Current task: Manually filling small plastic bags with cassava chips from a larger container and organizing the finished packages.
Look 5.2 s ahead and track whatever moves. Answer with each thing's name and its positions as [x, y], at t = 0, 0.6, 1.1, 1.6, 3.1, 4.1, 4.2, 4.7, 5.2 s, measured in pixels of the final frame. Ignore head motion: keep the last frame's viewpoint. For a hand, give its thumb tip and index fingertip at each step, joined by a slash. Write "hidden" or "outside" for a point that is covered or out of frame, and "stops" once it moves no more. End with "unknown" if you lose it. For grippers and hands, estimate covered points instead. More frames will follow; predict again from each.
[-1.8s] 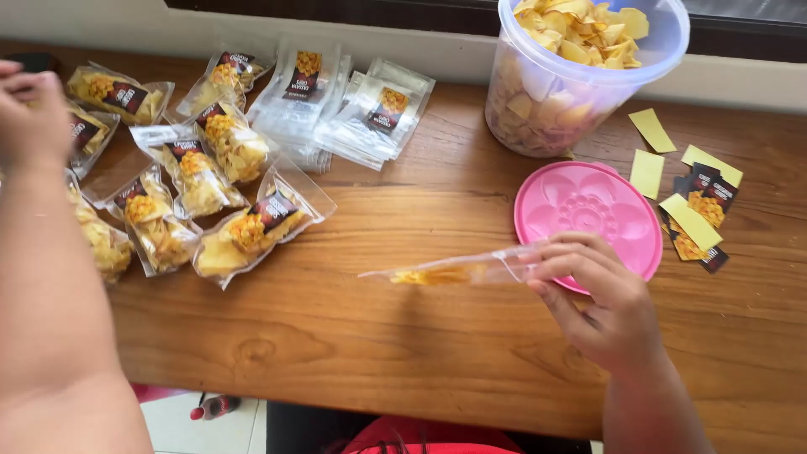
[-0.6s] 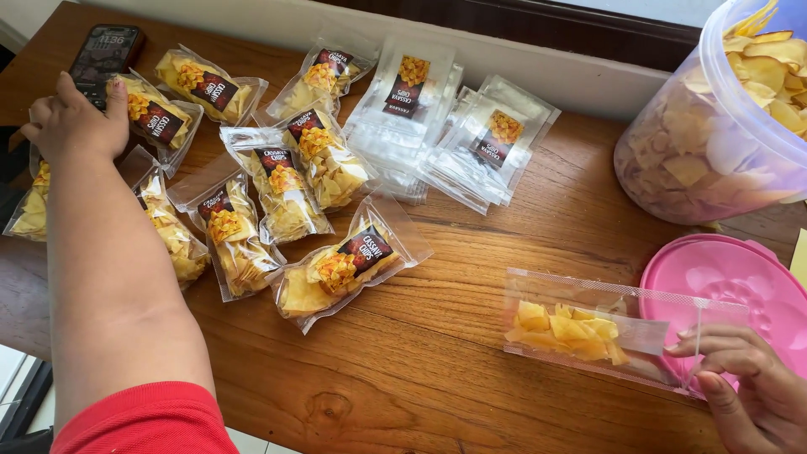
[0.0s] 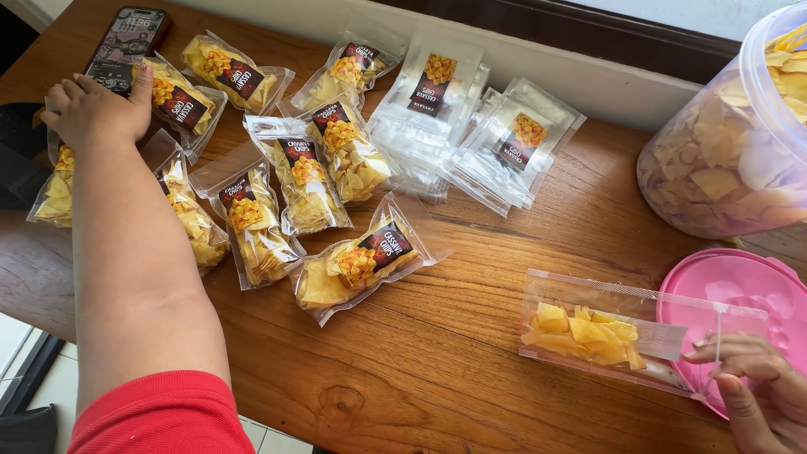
clear cassava chips zip bag: [633, 333] [634, 335] [634, 326] [630, 326] [655, 282] [603, 252] [601, 261] [568, 302] [640, 205]
yellow cassava chip: hidden hidden hidden hidden outside [654, 248] [651, 249] [577, 293] [686, 187]
left hand: [150, 66]/[75, 74] [153, 71]/[104, 92] [159, 73]/[110, 99] [151, 59]/[110, 60] [660, 349]/[668, 231] [623, 288]/[654, 252] [630, 272]/[663, 269] [639, 259]/[645, 342] [567, 169]/[627, 186]
right hand: [726, 376]/[717, 380] [721, 379]/[714, 385] [722, 356]/[713, 365] [713, 362]/[709, 365] outside [695, 240]/[682, 238] [683, 232]/[663, 239] [620, 299]/[604, 290] [720, 220]/[753, 238]

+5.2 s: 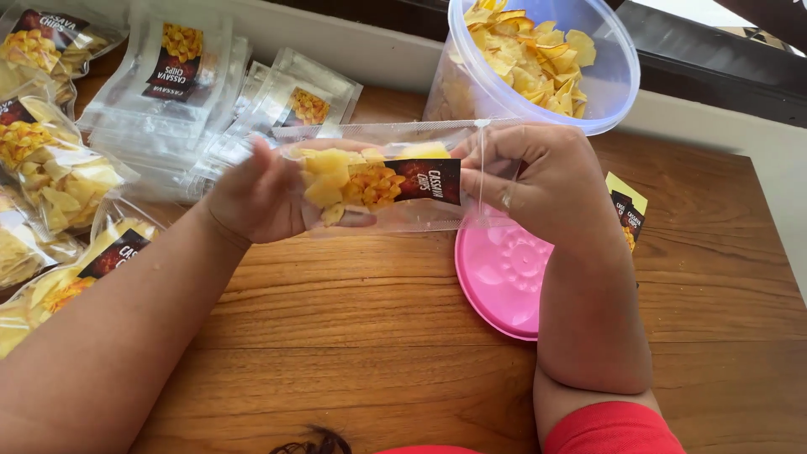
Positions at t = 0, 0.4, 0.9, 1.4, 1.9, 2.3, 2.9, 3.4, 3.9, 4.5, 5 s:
clear cassava chips zip bag: [385, 178] [393, 189] [387, 184] [395, 189] [395, 193] [385, 196] [389, 173] [393, 198] [392, 208] [396, 267] [496, 360]
translucent plastic tub of chips: [532, 69] [532, 69] [532, 69] [532, 69] [532, 69] [532, 69] [532, 69] [532, 69] [531, 85] [533, 82] [508, 80]
left hand: [287, 153]/[377, 159] [350, 193]/[366, 169] [351, 193]/[350, 167] [358, 198]/[361, 160] [353, 194]/[365, 150] [349, 199]/[362, 154] [317, 136]/[362, 150] [334, 165]/[360, 170] [340, 172]/[365, 182] [365, 202]/[391, 200] [485, 282]/[493, 261]
right hand: [457, 179]/[480, 191] [442, 191]/[461, 202] [433, 186]/[450, 192] [442, 213]/[444, 207] [443, 207]/[432, 191] [415, 199]/[438, 198] [430, 176]/[428, 153] [579, 74]/[553, 60] [517, 184]/[514, 100] [537, 133]/[520, 113] [548, 76]/[542, 64]

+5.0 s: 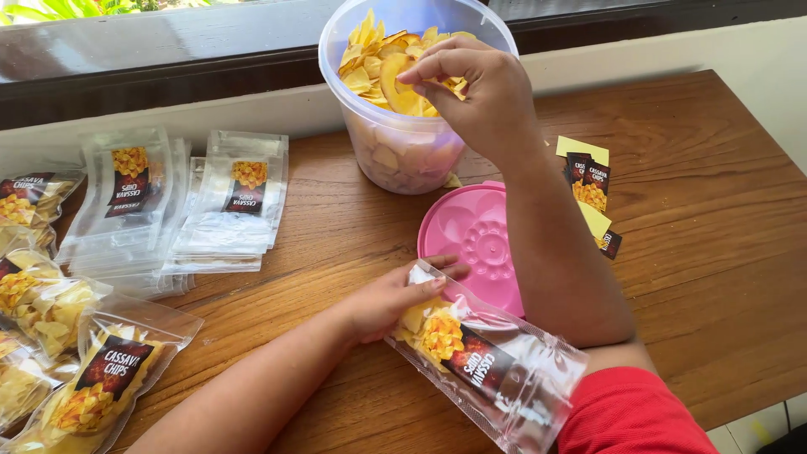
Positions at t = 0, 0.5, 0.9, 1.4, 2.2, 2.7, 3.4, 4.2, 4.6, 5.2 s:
clear cassava chips zip bag: [477, 357] [412, 370] [416, 400] [403, 400] [353, 346] [345, 342] [350, 335] [337, 388] [325, 409] [341, 366]
translucent plastic tub of chips: [411, 95] [411, 95] [411, 95] [411, 95] [411, 95] [411, 95] [411, 95] [435, 93] [432, 104] [427, 150]
left hand: [438, 286]/[455, 260] [393, 299]/[421, 273] [412, 332]/[430, 283] [398, 324]/[430, 294] [343, 282]/[364, 276] [345, 274]/[353, 280] [340, 267]/[369, 261] [348, 305]/[365, 294] [357, 339]/[368, 324] [348, 291]/[360, 281]
right hand: [416, 86]/[403, 78] [468, 43]/[503, 10] [526, 100]/[521, 105] [446, 195]/[455, 186] [492, 57]/[512, 35] [494, 142]/[497, 130] [541, 14]/[545, 23] [535, 93]/[541, 88] [527, 118]/[534, 111] [524, 160]/[529, 150]

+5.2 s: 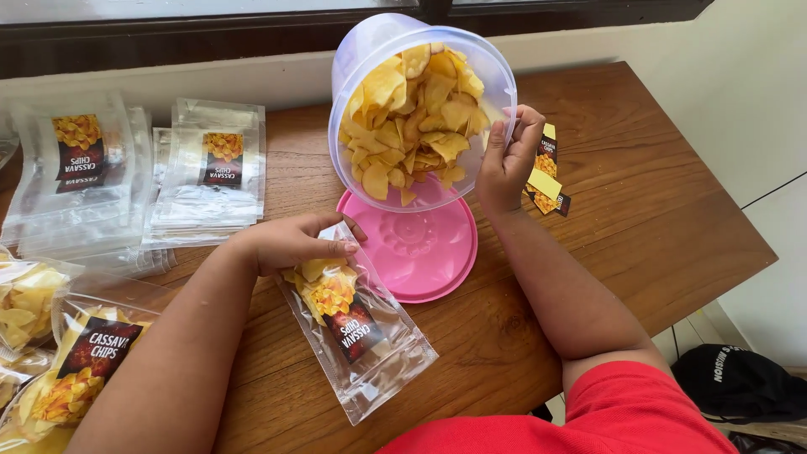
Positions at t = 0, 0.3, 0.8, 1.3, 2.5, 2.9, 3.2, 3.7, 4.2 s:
clear cassava chips zip bag: [351, 322] [361, 299] [364, 292] [366, 295] [314, 235] [323, 240] [325, 243] stops
translucent plastic tub of chips: [419, 113] [417, 120] [411, 106] [398, 87] [388, 142] stops
loose heap of cassava chips: hidden [401, 216] [407, 253] stops
pale cassava chip: hidden hidden [418, 359] [418, 359] [395, 350] [392, 351] [400, 352] hidden hidden
left hand: [354, 249]/[358, 243] [355, 223]/[367, 217] [350, 226]/[365, 216] [353, 229]/[365, 217] [285, 181]/[315, 185] [288, 184]/[313, 183] [290, 187]/[319, 185] stops
right hand: [506, 121]/[510, 112] [502, 129]/[502, 117] [494, 118]/[495, 107] [493, 45]/[494, 50] [407, 379]/[398, 372] [409, 364]/[384, 365] [415, 359]/[400, 364] [410, 287]/[407, 272] [446, 401]/[447, 391]

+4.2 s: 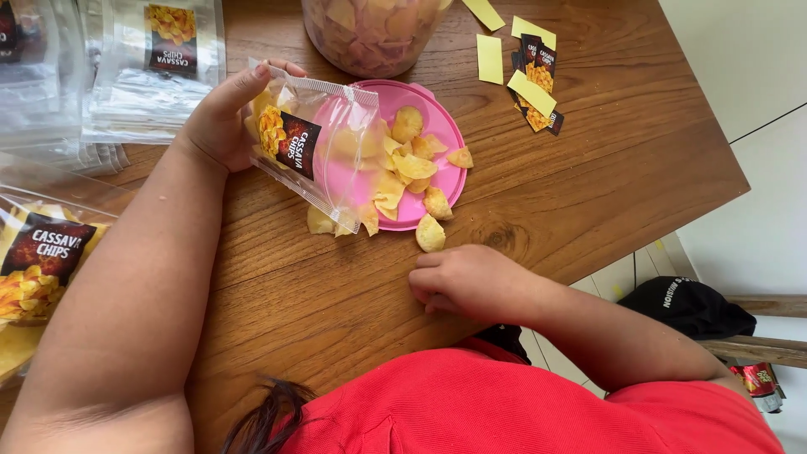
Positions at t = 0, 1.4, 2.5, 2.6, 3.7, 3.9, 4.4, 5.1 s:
clear cassava chips zip bag: [310, 141] [288, 144] [289, 152] [290, 151] [315, 105] [318, 86] [330, 90] [304, 111]
oval cassava chip: [430, 233] [433, 236] [476, 97] [476, 97] [450, 105] [448, 103] [430, 82] hidden
left hand: [268, 72]/[301, 75] [252, 69]/[297, 71] [254, 73]/[295, 78] [253, 72]/[296, 77] [255, 58]/[283, 57] [251, 49]/[266, 48] [260, 57]/[266, 54] [233, 84]/[240, 75]
right hand: [428, 305]/[430, 295] [420, 246]/[426, 229] [466, 167]/[463, 155] [456, 161]/[453, 128] [466, 114]/[466, 101] [444, 110]/[448, 88] [464, 123]/[459, 100] [458, 68]/[456, 50]

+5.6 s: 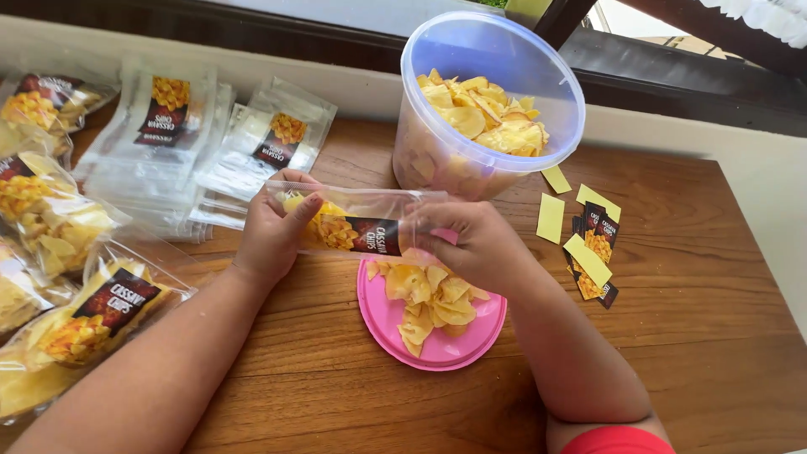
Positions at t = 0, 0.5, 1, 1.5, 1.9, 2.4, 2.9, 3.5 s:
clear cassava chips zip bag: [359, 223] [371, 232] [366, 233] [375, 238] [363, 188] [361, 196] [363, 215] [381, 223]
large round cassava chip: hidden hidden hidden hidden [411, 271] [411, 271] [445, 215] [407, 209]
left hand: [319, 196]/[317, 189] [350, 236]/[336, 190] [345, 225]/[337, 192] [343, 218]/[341, 193] [299, 191]/[311, 176] [294, 188]/[313, 182] [304, 198]/[315, 188] [350, 231]/[341, 185]
right hand: [405, 238]/[401, 237] [407, 242]/[400, 223] [400, 248]/[393, 235] [416, 238]/[390, 242] [436, 259]/[456, 244] [436, 276]/[441, 259] [459, 226]/[482, 198] [419, 241]/[415, 235]

